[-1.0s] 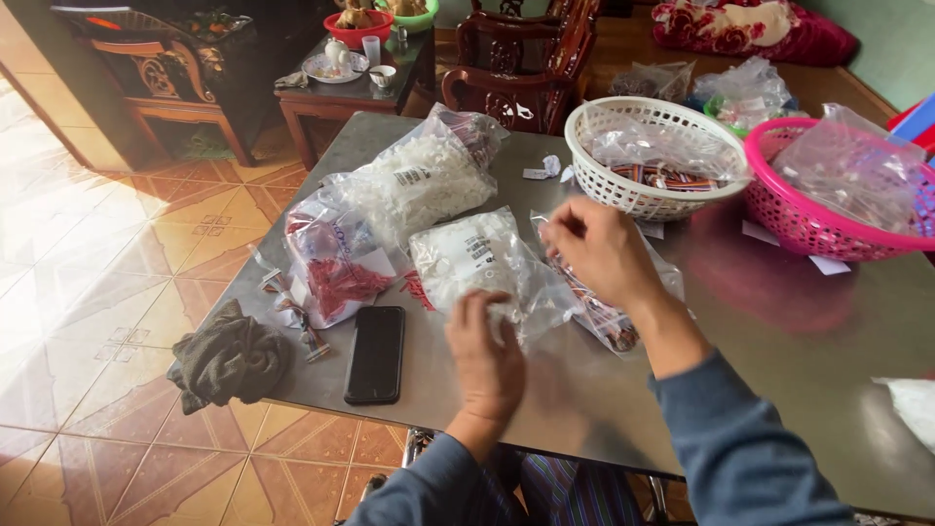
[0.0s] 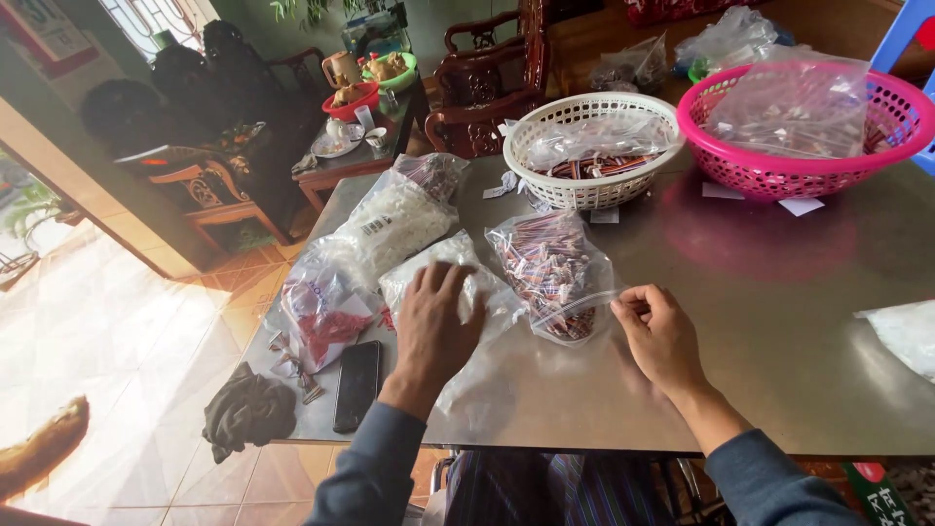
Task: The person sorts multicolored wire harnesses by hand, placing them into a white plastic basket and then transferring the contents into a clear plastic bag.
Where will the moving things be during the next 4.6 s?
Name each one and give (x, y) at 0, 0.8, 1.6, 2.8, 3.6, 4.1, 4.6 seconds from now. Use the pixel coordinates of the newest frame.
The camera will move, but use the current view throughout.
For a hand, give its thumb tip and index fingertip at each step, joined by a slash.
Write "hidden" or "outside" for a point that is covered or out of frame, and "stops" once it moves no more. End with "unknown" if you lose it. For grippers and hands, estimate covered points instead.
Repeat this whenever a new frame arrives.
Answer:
clear bag of small white plastic parts: (446, 292) (400, 195) (418, 266) stops
clear bag of multicolored wire harnesses: (551, 273) (550, 273) (554, 276) (529, 276) (495, 257) (502, 252) (521, 251)
left hand: (480, 309)/(475, 275) (338, 148)/(342, 142) (429, 303)/(429, 302) (452, 330)/(442, 305) (462, 332)/(455, 306) (476, 330)/(465, 306) (507, 195)/(495, 196)
right hand: (614, 304)/(624, 301) (613, 309)/(625, 303) (616, 313)/(626, 306) (535, 293)/(556, 244) (515, 299)/(519, 295) (512, 301)/(537, 253) (538, 295)/(550, 259)

